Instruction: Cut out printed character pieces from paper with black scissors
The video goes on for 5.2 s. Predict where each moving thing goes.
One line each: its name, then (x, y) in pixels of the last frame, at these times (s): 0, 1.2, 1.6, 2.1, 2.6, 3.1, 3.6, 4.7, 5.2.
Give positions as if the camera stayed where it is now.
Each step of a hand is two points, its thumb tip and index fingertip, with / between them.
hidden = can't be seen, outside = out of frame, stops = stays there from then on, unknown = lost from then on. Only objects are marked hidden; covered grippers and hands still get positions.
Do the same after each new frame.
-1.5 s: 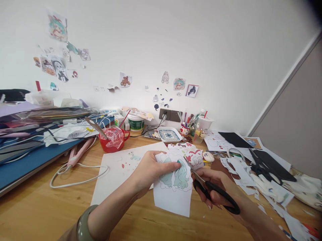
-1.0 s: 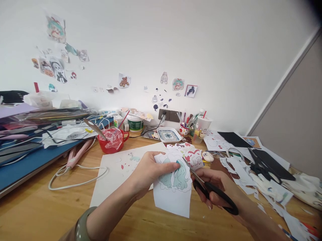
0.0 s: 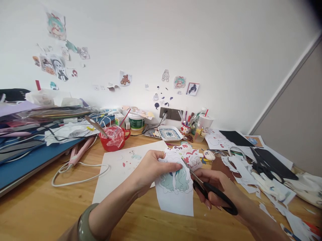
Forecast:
paper sheet printed with teal and red character pieces: (176, 179) (177, 180) (182, 183) (180, 184) (178, 184) (180, 184) (181, 186) (196, 188) (194, 187)
left hand: (183, 166)/(182, 168) (184, 167)/(183, 168) (185, 171)/(185, 169) (184, 167)/(183, 167) (184, 167)/(182, 168) (184, 167)/(183, 167) (184, 169)/(183, 169) (187, 172)/(186, 171) (185, 168)/(183, 169)
right hand: (199, 198)/(192, 187) (200, 193)/(189, 189) (202, 191)/(186, 180) (198, 193)/(188, 187) (195, 198)/(187, 188) (193, 195)/(185, 184) (192, 196)/(185, 185) unknown

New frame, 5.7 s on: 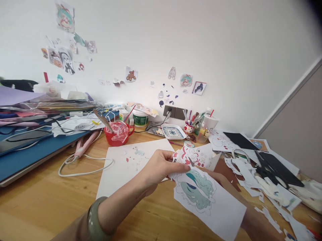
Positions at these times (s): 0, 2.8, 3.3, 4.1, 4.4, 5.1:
black-handled scissors: hidden hidden hidden (219, 171) (222, 168) (209, 179)
paper sheet printed with teal and red character pieces: (199, 187) (209, 186) (205, 185) (197, 183) (200, 175) (174, 153)
left hand: (192, 168)/(189, 169) (193, 170)/(193, 170) (192, 169)/(190, 169) (189, 163)/(187, 164) (192, 166)/(194, 168) (174, 144)/(171, 145)

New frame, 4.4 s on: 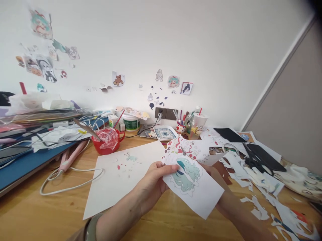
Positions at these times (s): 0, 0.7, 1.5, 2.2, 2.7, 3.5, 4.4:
black-handled scissors: (207, 165) (197, 177) (202, 180) stops
paper sheet printed with teal and red character pieces: (187, 174) (163, 154) (167, 163) (170, 167) (170, 168) (173, 169) (176, 170)
left hand: (180, 166)/(182, 168) (162, 146)/(159, 147) (168, 152)/(166, 154) (172, 156)/(168, 160) (174, 158)/(172, 162) stops
right hand: (184, 179)/(179, 167) (187, 177)/(183, 176) (194, 179)/(186, 179) (198, 179)/(185, 179) (193, 182)/(187, 177) (192, 183)/(188, 174) (193, 180)/(188, 173)

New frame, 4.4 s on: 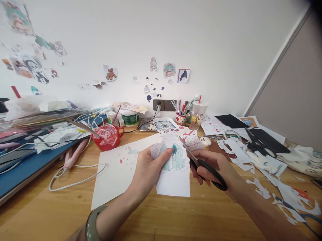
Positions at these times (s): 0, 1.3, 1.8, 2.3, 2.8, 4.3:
black-handled scissors: (202, 167) (208, 173) (207, 174) (208, 176) (208, 178) (203, 171)
paper sheet printed with teal and red character pieces: (174, 159) (169, 163) (167, 164) (165, 165) (163, 167) (166, 164)
left hand: (173, 149)/(172, 154) (173, 151)/(170, 152) (172, 153)/(168, 157) (171, 153)/(166, 158) (170, 156)/(165, 159) (171, 152)/(167, 154)
right hand: (191, 168)/(187, 161) (204, 179)/(191, 170) (202, 181)/(190, 171) (200, 187)/(191, 174) (198, 188)/(191, 176) (202, 177)/(187, 170)

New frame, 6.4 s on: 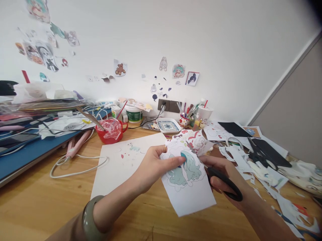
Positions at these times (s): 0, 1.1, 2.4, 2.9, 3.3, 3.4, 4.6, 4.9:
black-handled scissors: (216, 177) (213, 175) (211, 171) (206, 171) (210, 166) (209, 166) (209, 180) (211, 183)
paper sheet printed with teal and red character pieces: (185, 171) (182, 172) (178, 153) (173, 146) (180, 139) (180, 139) (174, 137) (174, 132)
left hand: (186, 157)/(184, 159) (181, 150)/(182, 158) (176, 152)/(178, 147) (167, 138)/(170, 133) (166, 150)/(171, 134) (182, 165)/(177, 139) (175, 143)/(173, 140) (175, 140)/(171, 138)
right hand: (205, 180)/(190, 166) (208, 183)/(192, 168) (201, 175)/(195, 163) (195, 174)/(193, 165) (207, 171)/(196, 159) (206, 172)/(196, 159) (196, 185)/(196, 161) (197, 185)/(194, 148)

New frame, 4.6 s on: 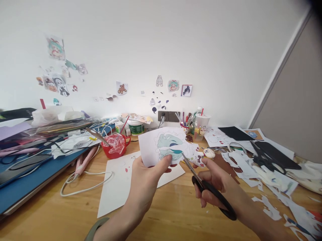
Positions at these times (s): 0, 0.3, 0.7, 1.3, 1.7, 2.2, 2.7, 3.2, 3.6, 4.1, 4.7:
black-handled scissors: (206, 188) (208, 190) (211, 192) (207, 192) (206, 193) (209, 194) (208, 193) (209, 193) (208, 192) (210, 193) (212, 194)
paper sheet printed with teal and red character pieces: (170, 149) (169, 144) (172, 147) (169, 147) (171, 148) (176, 152) (177, 151) (177, 152) (177, 152) (177, 152) (180, 152)
left hand: (171, 154)/(170, 151) (170, 152)/(167, 149) (172, 151)/(173, 148) (173, 154)/(172, 152) (176, 155)/(177, 154) (183, 163)/(183, 158) (184, 164)/(185, 158) (184, 164)/(185, 159) (184, 164)/(184, 158) (184, 164)/(185, 158) (185, 166)/(184, 161)
right hand: (194, 193)/(193, 169) (195, 193)/(191, 157) (209, 199)/(191, 180) (193, 195)/(188, 183) (195, 196)/(199, 183) (200, 200)/(205, 188) (198, 201)/(201, 188) (196, 201)/(200, 189) (196, 199)/(201, 188) (201, 203)/(205, 189) (206, 204)/(210, 191)

